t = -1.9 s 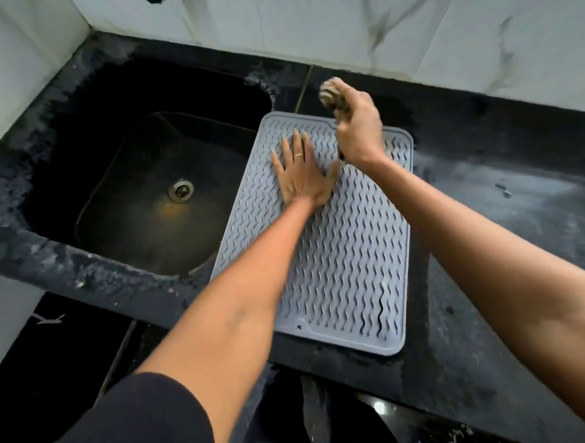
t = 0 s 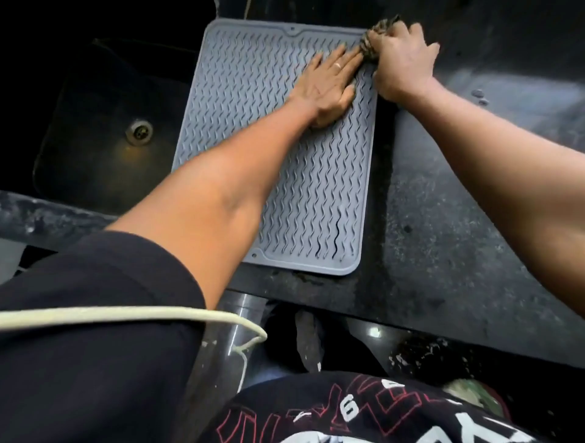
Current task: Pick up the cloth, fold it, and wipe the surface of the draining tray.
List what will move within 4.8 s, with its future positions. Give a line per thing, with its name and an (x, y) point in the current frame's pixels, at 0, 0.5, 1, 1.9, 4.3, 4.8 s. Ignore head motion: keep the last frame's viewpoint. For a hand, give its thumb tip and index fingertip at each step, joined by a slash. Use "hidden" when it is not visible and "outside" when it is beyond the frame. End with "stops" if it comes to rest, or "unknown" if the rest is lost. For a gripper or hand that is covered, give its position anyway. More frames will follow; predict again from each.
brown checkered cloth: (377, 38) (364, 133) (354, 116) (308, 228) (182, 99) (211, 25)
left hand: (352, 86)/(357, 51) (349, 88)/(358, 64) (324, 110)/(330, 80) (291, 108)/(294, 98) unknown
right hand: (381, 67)/(375, 40) (366, 128)/(367, 112) (361, 107)/(363, 99) (298, 223)/(291, 205) (202, 101)/(181, 106) (238, 39)/(214, 35)

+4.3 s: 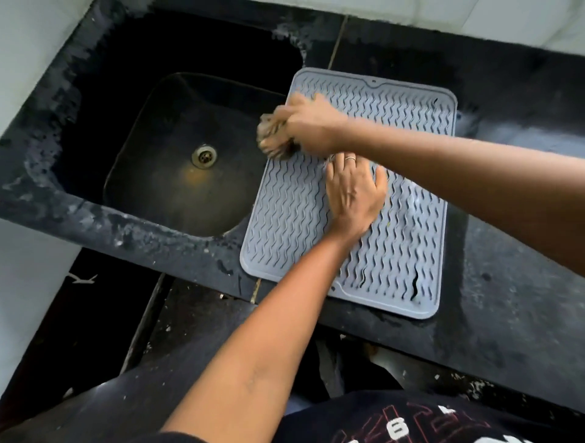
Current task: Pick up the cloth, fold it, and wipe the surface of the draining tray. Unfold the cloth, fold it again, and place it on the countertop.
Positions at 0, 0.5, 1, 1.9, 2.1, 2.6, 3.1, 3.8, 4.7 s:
brown checkered cloth: (276, 137) (301, 74) (346, 85) outside outside outside hidden outside (449, 130)
right hand: (295, 140)/(272, 142) (323, 87)/(301, 82) (344, 79)/(317, 59) outside outside unknown

